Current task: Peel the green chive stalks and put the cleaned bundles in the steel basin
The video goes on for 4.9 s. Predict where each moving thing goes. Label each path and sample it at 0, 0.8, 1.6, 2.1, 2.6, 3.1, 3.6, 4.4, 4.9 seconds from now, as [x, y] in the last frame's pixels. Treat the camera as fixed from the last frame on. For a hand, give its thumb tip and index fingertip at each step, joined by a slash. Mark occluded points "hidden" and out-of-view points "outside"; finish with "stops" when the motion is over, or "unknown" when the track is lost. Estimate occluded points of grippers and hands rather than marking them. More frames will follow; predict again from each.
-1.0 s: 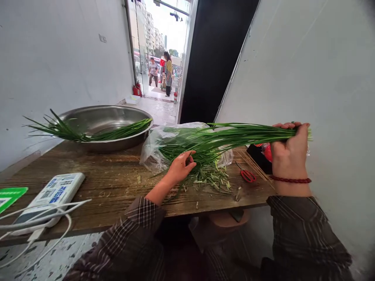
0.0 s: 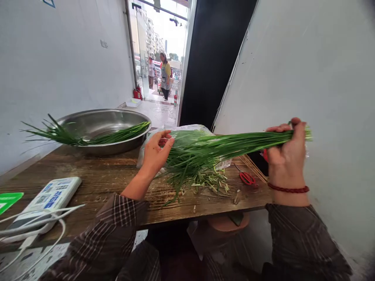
large bundle of green chives: [234, 146] [203, 152] [100, 117] [98, 138] [103, 138] stops
left hand: [173, 140]/[171, 132] [216, 152]/[216, 152] [134, 118]/[132, 112] [146, 128]/[143, 118] [134, 123]/[137, 123] [138, 130]/[142, 129] [140, 131]/[140, 133] [138, 123]/[139, 125] [160, 119]/[160, 124]
right hand: [304, 121]/[295, 122] [253, 132]/[240, 131] [221, 189]/[222, 186] [222, 187]/[222, 185] [223, 190]/[222, 188] [223, 190]/[223, 190] [222, 191]/[223, 190] stops

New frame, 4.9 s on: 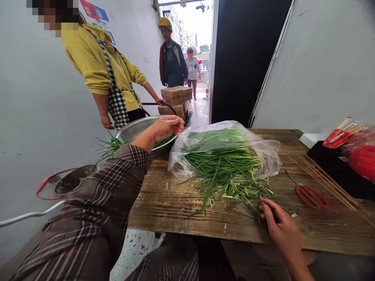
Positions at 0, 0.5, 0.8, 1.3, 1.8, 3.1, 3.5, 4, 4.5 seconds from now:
left hand: [182, 120]/[183, 126] [220, 172]/[230, 162] [174, 135]/[176, 130] [169, 136]/[173, 134] [171, 135]/[171, 135] [227, 163]/[222, 167] [234, 177]/[237, 170] [223, 164]/[224, 160] [228, 168]/[229, 165]
right hand: [264, 208]/[262, 201] [264, 211]/[260, 204] [264, 211]/[260, 203] [262, 210]/[260, 203] [262, 210]/[261, 204] [265, 205]/[259, 198] [266, 201]/[260, 197] [261, 148]/[256, 147] [267, 152]/[262, 151]

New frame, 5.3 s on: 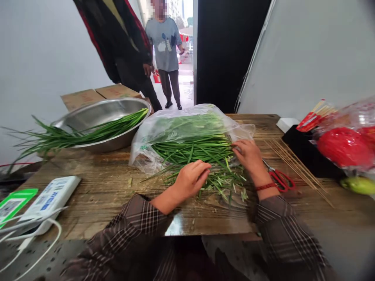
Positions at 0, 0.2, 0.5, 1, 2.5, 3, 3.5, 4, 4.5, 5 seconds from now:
small bunch of green chive stalks: hidden hidden [210, 150] [209, 164] [200, 163] [198, 161] [174, 144] [190, 156] [197, 164] [198, 162]
left hand: [209, 172]/[212, 169] [207, 170]/[209, 168] [205, 168]/[208, 167] [218, 167]/[216, 158] [208, 160]/[208, 165] [205, 159]/[206, 163] [182, 146]/[179, 143] [199, 154]/[203, 153] [209, 163]/[208, 165] [207, 159]/[202, 171]
right hand: [234, 150]/[231, 147] [234, 149]/[231, 148] [231, 149]/[230, 150] [224, 159]/[223, 157] [219, 158]/[216, 155] [238, 143]/[233, 149] [234, 150]/[231, 151] [227, 154]/[226, 154] [218, 158]/[217, 161] [215, 161]/[215, 156]

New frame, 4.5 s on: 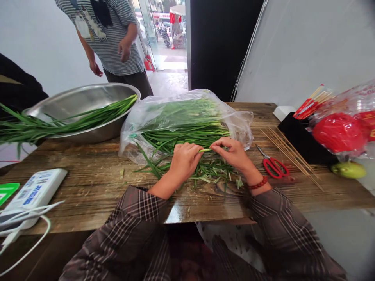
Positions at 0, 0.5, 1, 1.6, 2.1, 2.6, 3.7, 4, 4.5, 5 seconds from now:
small bunch of green chive stalks: [190, 153] [191, 151] [192, 151] [191, 151] [191, 151] [192, 152] [185, 146] [183, 146] [195, 156] [193, 151]
left hand: [203, 152]/[202, 154] [200, 148]/[195, 160] [204, 149]/[197, 158] [201, 148]/[195, 158] [201, 148]/[195, 158] [200, 150]/[200, 154] [194, 144]/[195, 147] [190, 142]/[194, 142] [205, 155]/[206, 153] [200, 150]/[197, 155]
right hand: [212, 147]/[211, 150] [209, 150]/[208, 145] [219, 137]/[215, 144] [211, 149]/[212, 146] [223, 141]/[216, 142] [227, 133]/[224, 137] [229, 143]/[227, 142] [222, 143]/[222, 143] [213, 146]/[213, 147] [212, 149]/[213, 143]

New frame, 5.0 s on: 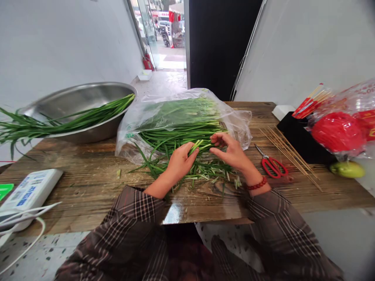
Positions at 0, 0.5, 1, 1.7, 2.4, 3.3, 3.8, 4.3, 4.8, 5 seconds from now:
small bunch of green chive stalks: [191, 151] [186, 145] [182, 144] [192, 151] [195, 154] [194, 154] [192, 153] [151, 148] [183, 143] [186, 145]
left hand: [198, 149]/[196, 155] [193, 146]/[193, 148] [189, 142]/[191, 144] [202, 152]/[204, 148] [203, 153]/[200, 157] [201, 155]/[199, 155] [196, 152]/[198, 150] [162, 143]/[161, 135] [190, 143]/[191, 141] [193, 144]/[194, 146]
right hand: [211, 149]/[211, 143] [238, 127]/[234, 138] [221, 138]/[219, 134] [212, 146]/[215, 152] [205, 153]/[204, 135] [209, 150]/[211, 152] [219, 136]/[217, 146] [193, 173]/[189, 170] [207, 148]/[203, 150] [230, 132]/[226, 135]

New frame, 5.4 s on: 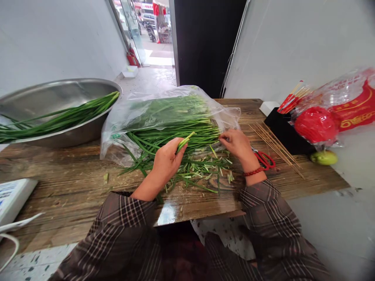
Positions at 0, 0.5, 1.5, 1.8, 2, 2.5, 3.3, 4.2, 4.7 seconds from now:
small bunch of green chive stalks: [180, 144] [177, 144] [179, 146] [182, 146] [184, 148] [183, 148] [189, 151] [177, 140] [166, 138]
left hand: [186, 145]/[188, 145] [183, 143]/[185, 143] [187, 145]/[185, 155] [189, 147]/[186, 156] [193, 150]/[188, 157] [191, 149]/[186, 156] [194, 153]/[189, 160] [185, 142]/[185, 147] [170, 137]/[172, 135]
right hand: [221, 139]/[220, 140] [217, 139]/[218, 140] [207, 143]/[209, 150] [200, 151]/[199, 145] [201, 148]/[201, 150] [215, 132]/[212, 139] [200, 145]/[200, 148] [202, 144]/[197, 144] [211, 135]/[210, 135]

